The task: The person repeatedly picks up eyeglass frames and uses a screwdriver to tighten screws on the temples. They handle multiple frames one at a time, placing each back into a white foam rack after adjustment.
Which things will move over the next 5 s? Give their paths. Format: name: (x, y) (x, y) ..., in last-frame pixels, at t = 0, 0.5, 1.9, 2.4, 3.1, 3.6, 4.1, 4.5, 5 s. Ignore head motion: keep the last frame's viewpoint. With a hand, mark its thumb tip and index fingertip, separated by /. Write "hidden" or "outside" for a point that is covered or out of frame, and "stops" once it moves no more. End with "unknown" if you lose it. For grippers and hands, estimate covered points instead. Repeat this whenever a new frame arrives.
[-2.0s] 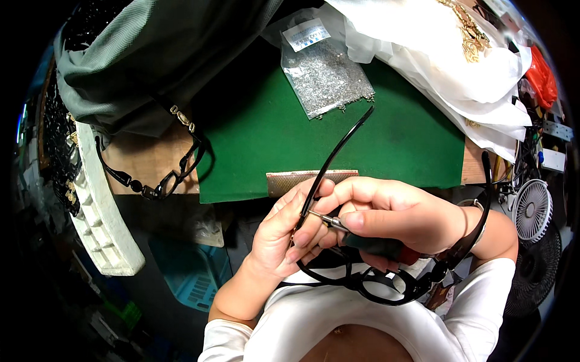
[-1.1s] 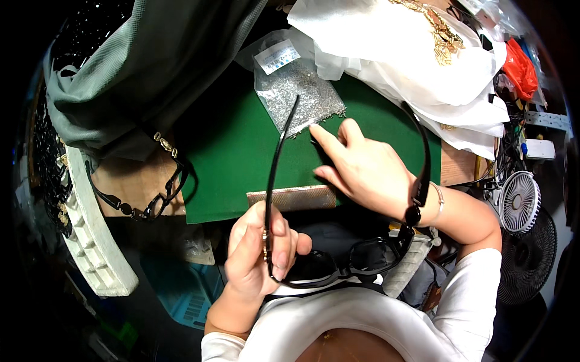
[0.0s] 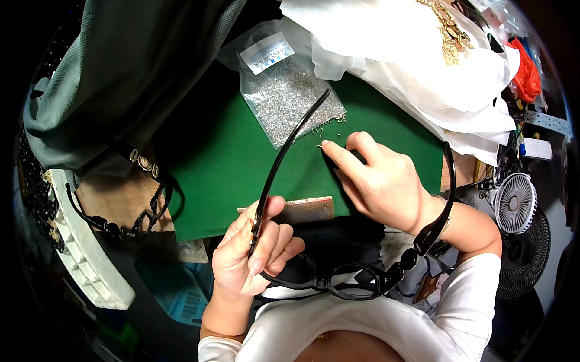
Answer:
black eyeglass frame: (324, 282) (323, 279) (341, 288) (186, 238) (134, 249) (61, 223) hidden hidden hidden
black eyeglass frame: (150, 214) (150, 214) (150, 214) (150, 214) (124, 247) (59, 221) hidden hidden hidden
small electric screwdriver: hidden (337, 158) (348, 265) (353, 166) (361, 170) (354, 167) (327, 169) (411, 162) (452, 48)
left hand: (243, 222)/(283, 191) (250, 213)/(288, 188) (265, 220)/(300, 197) (139, 256)/(130, 240) (148, 271)/(142, 260) (72, 224)/(65, 212) unknown
right hand: (351, 172)/(334, 148) (353, 175)/(330, 147) (317, 243)/(305, 235) (339, 173)/(335, 153) (346, 170)/(343, 161) (340, 168)/(338, 158) (313, 177)/(307, 162) (399, 165)/(387, 154) (441, 51)/(448, 56)

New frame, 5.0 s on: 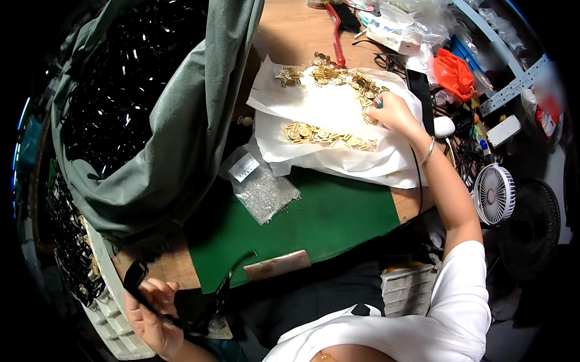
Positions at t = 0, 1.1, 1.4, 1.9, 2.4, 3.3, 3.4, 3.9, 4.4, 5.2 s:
black eyeglass frame: (179, 321) (250, 265) (256, 266) (252, 273) (239, 308) (298, 303) (300, 305) (306, 308) (300, 309) (300, 291)
small electric screwdriver: (378, 104) (303, 238) (299, 238) (307, 222) (307, 236) (307, 271) (304, 277) (313, 280) (321, 258) (313, 267)
gold temple ornament: hidden (275, 269) (280, 274) (217, 284) (233, 286) (260, 289) (259, 289) (265, 292) (254, 293) (253, 277)
left hand: (144, 308)/(147, 287) (284, 273)/(284, 260) (287, 273)/(286, 264) (214, 291)/(229, 280) (189, 289)/(211, 297) (251, 266)/(273, 257) (249, 267)/(271, 255) (258, 263)/(280, 253) (242, 270)/(266, 258) (244, 269)/(265, 251)
right hand: (370, 113)/(379, 112) (277, 259)/(280, 223) (276, 267)/(277, 244) (307, 245)/(296, 211) (315, 228)/(305, 214) (296, 269)/(282, 275) (286, 272)/(271, 277) (289, 269)/(286, 273) (306, 271)/(296, 260) (315, 229)/(302, 216)

